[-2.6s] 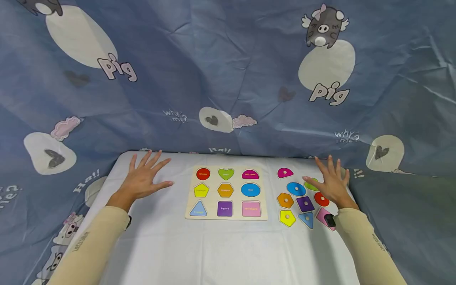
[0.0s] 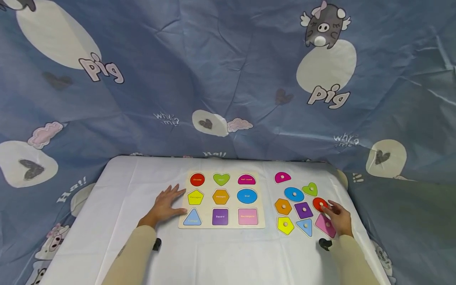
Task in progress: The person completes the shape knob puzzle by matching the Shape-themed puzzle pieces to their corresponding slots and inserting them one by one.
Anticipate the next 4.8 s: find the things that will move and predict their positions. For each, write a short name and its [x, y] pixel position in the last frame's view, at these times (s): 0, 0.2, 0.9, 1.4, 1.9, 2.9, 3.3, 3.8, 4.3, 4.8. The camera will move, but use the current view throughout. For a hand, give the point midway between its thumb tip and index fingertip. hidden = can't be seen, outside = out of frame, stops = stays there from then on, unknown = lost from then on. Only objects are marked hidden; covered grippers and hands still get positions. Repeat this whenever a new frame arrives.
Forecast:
red circle knob piece: [321, 204] [321, 204] [320, 204] [320, 204] [319, 204] [286, 193] [267, 189] [246, 183] [230, 182] [208, 181]
right hand: [321, 204] [320, 204] [318, 205] [318, 205] [317, 204] [283, 192] [264, 188] [243, 183] [226, 180] [204, 181]

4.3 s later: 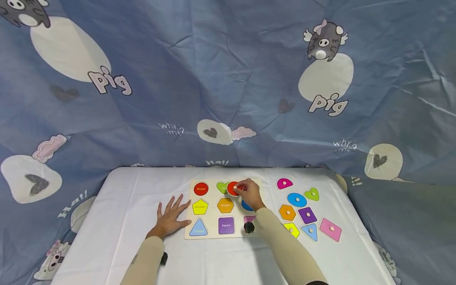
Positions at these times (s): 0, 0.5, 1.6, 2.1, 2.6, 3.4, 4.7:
red circle knob piece: [234, 188] [213, 189] [201, 188] stops
right hand: [230, 187] [208, 188] [196, 189] [196, 188] [205, 185] [243, 176] [280, 182]

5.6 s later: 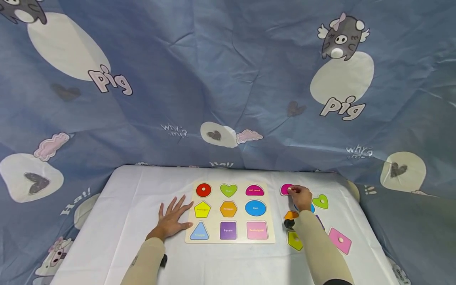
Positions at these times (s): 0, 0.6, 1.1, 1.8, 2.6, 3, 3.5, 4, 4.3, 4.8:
magenta semicircle knob piece: [289, 189] [283, 190] [276, 191] [263, 190] [254, 189] stops
right hand: [284, 189] [279, 190] [272, 191] [259, 189] [250, 189] [250, 190] [250, 189] [264, 188] [276, 188] [297, 190]

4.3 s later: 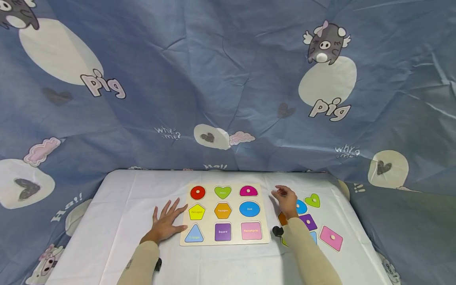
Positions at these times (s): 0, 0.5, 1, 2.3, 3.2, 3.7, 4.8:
green heart knob piece: [313, 201] [313, 201] [313, 200] [309, 198] [278, 196] [264, 194] [234, 193]
right hand: [269, 189] [290, 190] [305, 197] [307, 197] [274, 194] [260, 194] [230, 191]

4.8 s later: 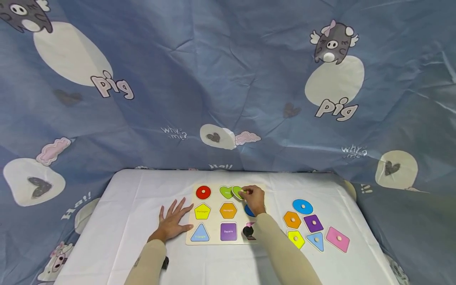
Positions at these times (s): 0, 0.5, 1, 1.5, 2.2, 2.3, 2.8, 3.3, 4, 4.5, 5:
green heart knob piece: [239, 192] [231, 192] stops
right hand: [236, 191] [226, 190] [223, 190] [222, 191] [227, 191] [229, 193] [242, 200] [265, 213] [288, 233] [292, 239] [291, 239]

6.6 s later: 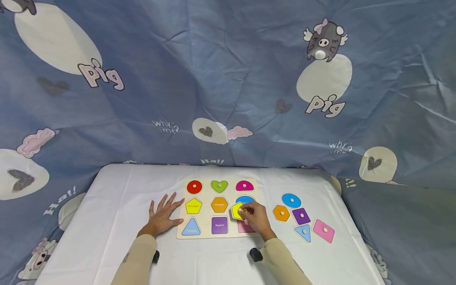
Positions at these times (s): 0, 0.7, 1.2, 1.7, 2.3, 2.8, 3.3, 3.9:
yellow pentagon knob piece: [239, 211] [221, 201] [207, 201] [197, 203] [194, 205] stops
right hand: [235, 211] [216, 201] [202, 201] [193, 203] [189, 205] [188, 205] [199, 203] [225, 198]

